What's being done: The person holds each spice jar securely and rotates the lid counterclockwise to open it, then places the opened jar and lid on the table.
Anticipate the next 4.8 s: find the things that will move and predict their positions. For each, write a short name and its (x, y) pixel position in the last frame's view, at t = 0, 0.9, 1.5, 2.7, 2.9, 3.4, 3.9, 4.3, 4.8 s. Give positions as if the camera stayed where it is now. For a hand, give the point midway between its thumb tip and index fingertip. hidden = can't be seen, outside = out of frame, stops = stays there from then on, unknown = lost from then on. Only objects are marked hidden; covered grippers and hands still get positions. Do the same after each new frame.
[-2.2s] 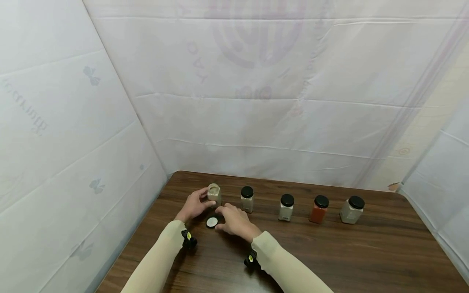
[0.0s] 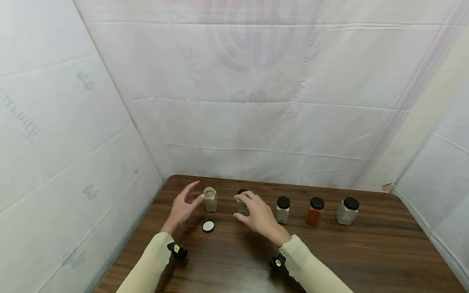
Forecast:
left hand: (195, 189) (200, 187) (207, 188) (231, 201) (232, 201) (236, 200) (239, 201) stops
right hand: (227, 207) (243, 198) (244, 192) (244, 192) (242, 192) (241, 193) (239, 193) stops

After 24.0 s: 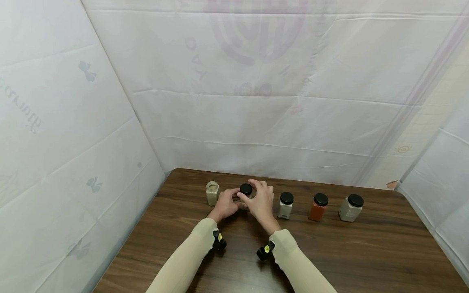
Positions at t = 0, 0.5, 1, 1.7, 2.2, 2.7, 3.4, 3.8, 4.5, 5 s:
black jar lid with white liner: (246, 189) (246, 189) (246, 188) (246, 187) (247, 186) (249, 185) (250, 185) (252, 187) (255, 191) (258, 197)
right hand: (237, 187) (237, 189) (237, 189) (238, 187) (238, 186) (239, 185) (243, 185) (244, 187) (249, 192) (252, 196)

